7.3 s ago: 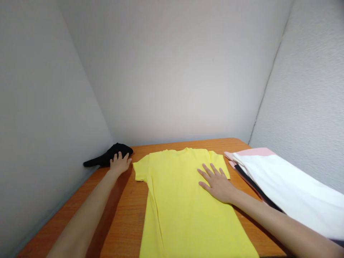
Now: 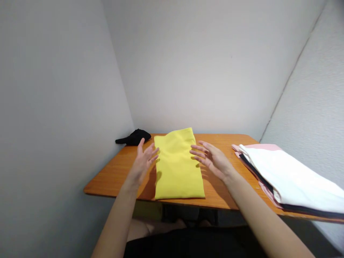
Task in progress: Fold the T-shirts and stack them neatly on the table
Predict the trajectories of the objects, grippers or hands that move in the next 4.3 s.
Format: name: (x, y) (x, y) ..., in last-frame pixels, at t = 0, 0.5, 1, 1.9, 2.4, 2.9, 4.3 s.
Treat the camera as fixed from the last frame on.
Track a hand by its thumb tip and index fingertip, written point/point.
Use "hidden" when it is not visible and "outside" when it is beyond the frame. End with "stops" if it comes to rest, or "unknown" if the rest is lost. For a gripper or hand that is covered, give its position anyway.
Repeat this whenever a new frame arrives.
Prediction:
yellow T-shirt: (177, 165) (184, 170) (295, 129) hidden hidden (249, 154) (249, 154)
black T-shirt with heart print: (137, 138) (137, 138) (137, 138) (137, 138) (137, 138) (170, 156) (195, 184)
left hand: (150, 148)/(154, 144) (174, 158)/(171, 161) (242, 118)/(239, 119) (198, 151)/(195, 147) (151, 144)/(149, 142) (170, 174)/(164, 160) unknown
right hand: (202, 146)/(196, 146) (229, 155)/(227, 156) (336, 126)/(322, 131) unknown

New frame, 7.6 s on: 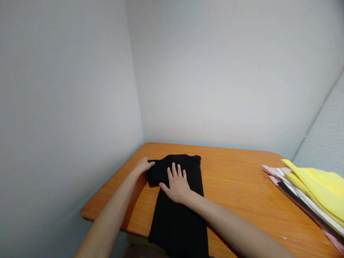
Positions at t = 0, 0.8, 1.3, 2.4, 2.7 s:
black T-shirt with heart print: (178, 201) (179, 204) (186, 210) (188, 193) (188, 195)
left hand: (155, 162)/(151, 164) (186, 186)/(186, 175) (189, 190)/(187, 175) (178, 194)/(172, 196) (192, 184)/(189, 186)
right hand: (159, 185)/(168, 169) (186, 179)/(182, 178) (197, 158)/(198, 156) (210, 198)/(220, 206) (222, 201)/(223, 197)

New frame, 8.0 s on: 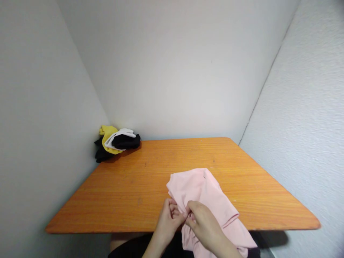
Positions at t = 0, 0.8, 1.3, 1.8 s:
pink T-shirt: (210, 204) (217, 222) (194, 181) (183, 161)
left hand: (188, 214)/(179, 208) (153, 193)/(153, 192) unknown
right hand: (186, 217)/(188, 220) (278, 197)/(264, 192) unknown

